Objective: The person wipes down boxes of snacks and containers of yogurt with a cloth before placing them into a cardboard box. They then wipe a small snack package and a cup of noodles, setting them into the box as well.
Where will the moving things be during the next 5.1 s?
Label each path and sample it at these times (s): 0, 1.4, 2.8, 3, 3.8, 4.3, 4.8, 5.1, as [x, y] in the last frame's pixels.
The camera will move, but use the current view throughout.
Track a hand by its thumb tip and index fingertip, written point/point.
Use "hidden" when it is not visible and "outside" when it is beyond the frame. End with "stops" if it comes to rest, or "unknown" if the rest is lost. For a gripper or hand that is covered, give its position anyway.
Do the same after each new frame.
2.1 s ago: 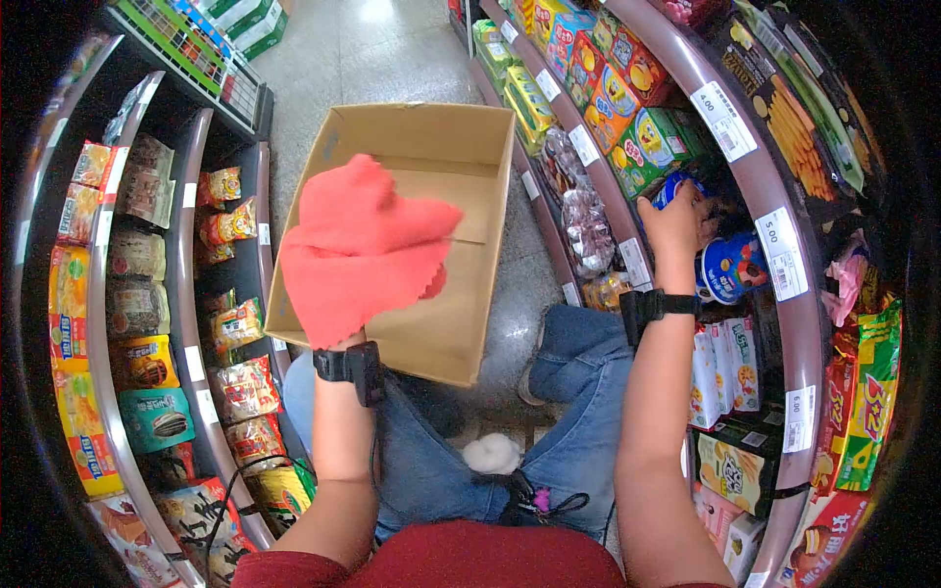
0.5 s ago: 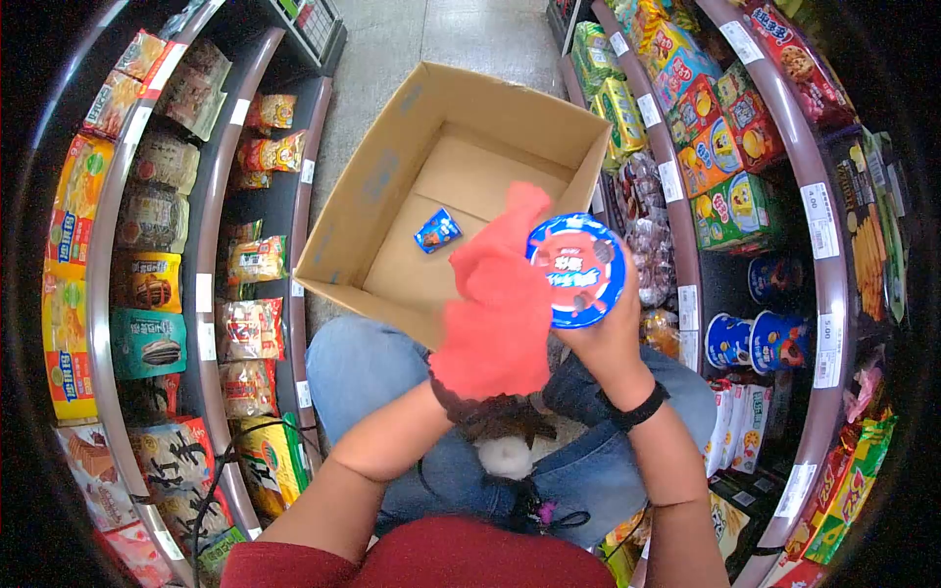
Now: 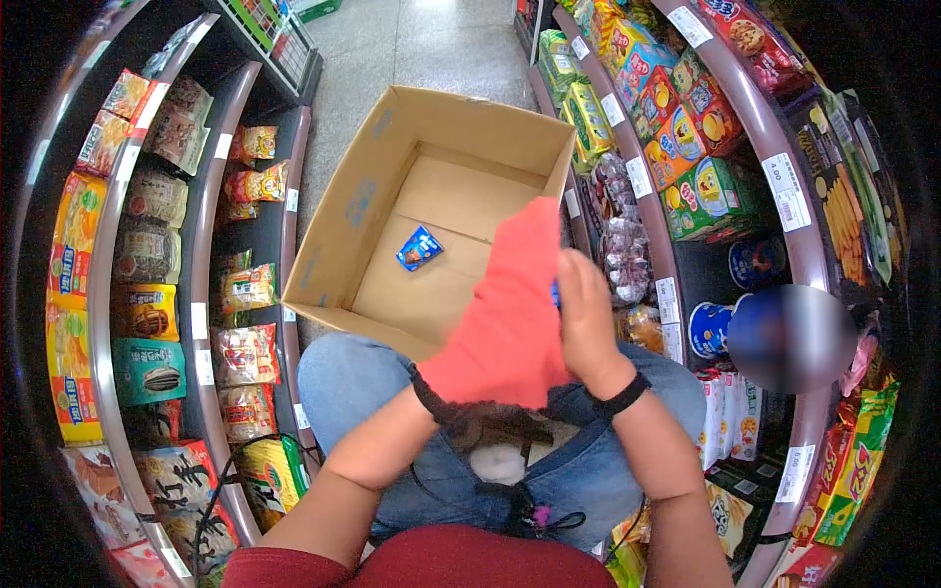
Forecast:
red cloth: [507, 316] [479, 310] [495, 309] [506, 323] [537, 316] [525, 327] [472, 281] [502, 300]
blue cookie cup: [557, 293] [591, 268] [556, 258] [529, 276] [563, 254] [577, 255] [520, 237] [565, 237]
left hand: [541, 343]/[521, 247] [507, 304]/[506, 249] [525, 343]/[522, 303] [580, 320]/[545, 246] [565, 292]/[572, 251] [594, 300]/[555, 260] [521, 289]/[529, 227] [568, 286]/[557, 222]
right hand: [554, 296]/[557, 252] [550, 307]/[615, 246] [560, 275]/[601, 225] [532, 296]/[565, 246] [577, 250]/[567, 249] [616, 242]/[601, 233] [560, 275]/[550, 233] [570, 265]/[627, 216]

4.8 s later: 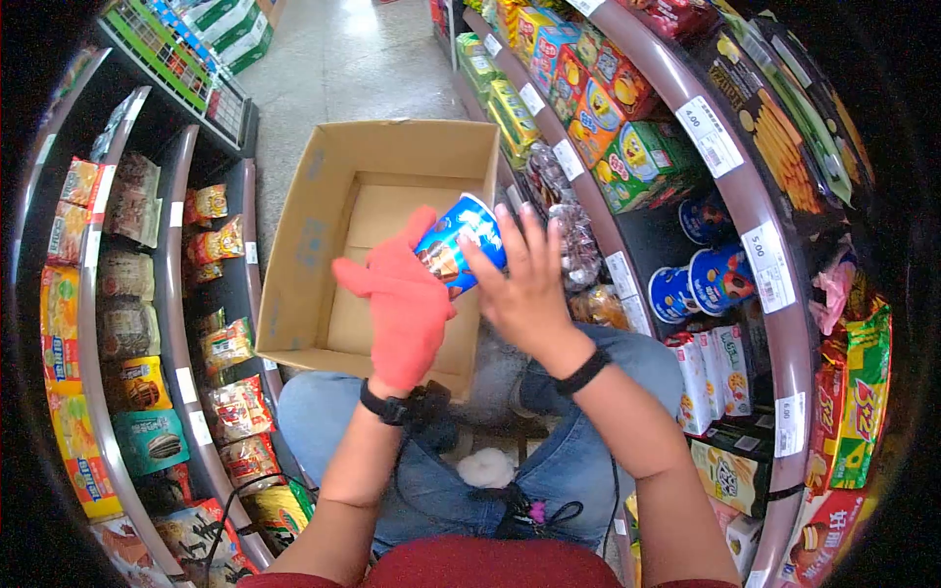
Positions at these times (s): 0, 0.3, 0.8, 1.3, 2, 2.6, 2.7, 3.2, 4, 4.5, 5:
red cloth: [401, 301] [427, 315] [426, 311] [398, 325] [329, 329] [316, 328] [282, 323] [290, 327] [212, 276] [224, 278] [232, 282]
blue cookie cup: [460, 245] [506, 236] [651, 225] [672, 220] [658, 230] stops
blue cookie cup: [374, 276] [374, 276] [374, 276] [374, 276] [374, 276] [374, 276] [374, 276] [374, 276] [374, 276] [369, 277] [401, 284]
left hand: [453, 299]/[443, 239] [490, 288]/[464, 229] [480, 319]/[477, 260] [459, 337]/[461, 320] [382, 341]/[379, 320] [380, 321]/[359, 276] [343, 310]/[316, 270] [319, 281]/[306, 253] [229, 260]/[233, 258] [240, 272]/[245, 278] [247, 268]/[255, 283]
right hand: [490, 277]/[462, 241] [497, 265]/[540, 204] [630, 217]/[688, 229] [649, 214]/[697, 235] [579, 277]/[640, 218] unknown

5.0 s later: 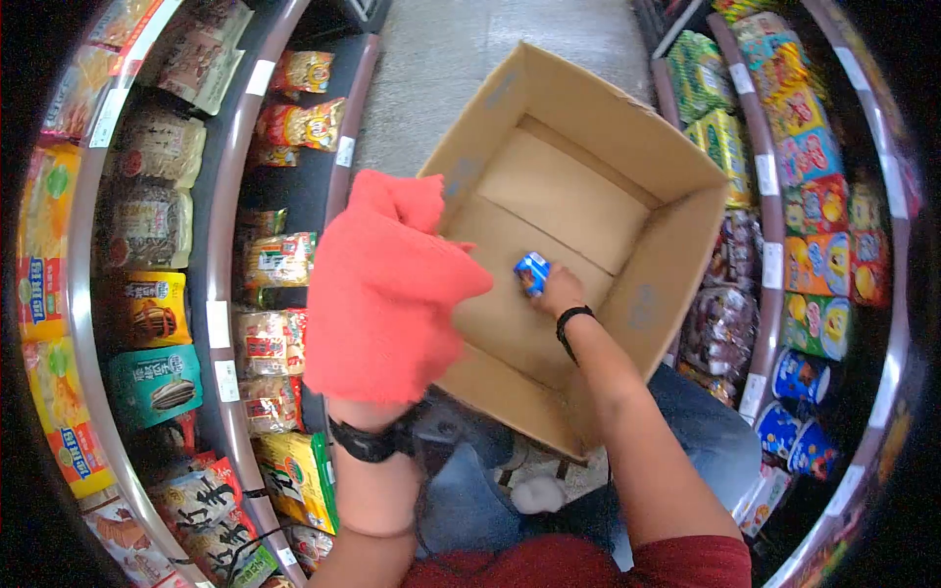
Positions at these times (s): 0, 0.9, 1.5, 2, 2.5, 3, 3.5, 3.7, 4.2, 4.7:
red cloth: [385, 287] [461, 292] [466, 288] [478, 299] [478, 310] [501, 308] [588, 389] [593, 468] [633, 434] [650, 342]
blue cookie cup: [532, 273] [838, 400] [842, 379] [844, 387] [842, 394] [834, 401] stops
left hand: [428, 276]/[434, 304] [491, 275]/[471, 285] [494, 296]/[480, 307] [504, 322]/[495, 326] [518, 320]/[501, 326] [560, 301]/[555, 295] [618, 408]/[652, 374] [621, 476]/[644, 450] [647, 481]/[651, 469] [605, 426]/[610, 410]
right hand: [532, 296]/[553, 272] [824, 398]/[843, 408] [835, 359]/[845, 398] [842, 368]/[848, 414] [836, 380]/[859, 418] [643, 399]/[645, 358] [638, 397]/[650, 367] [632, 416]/[644, 359] [657, 394]/[668, 354] [683, 311]/[668, 305]

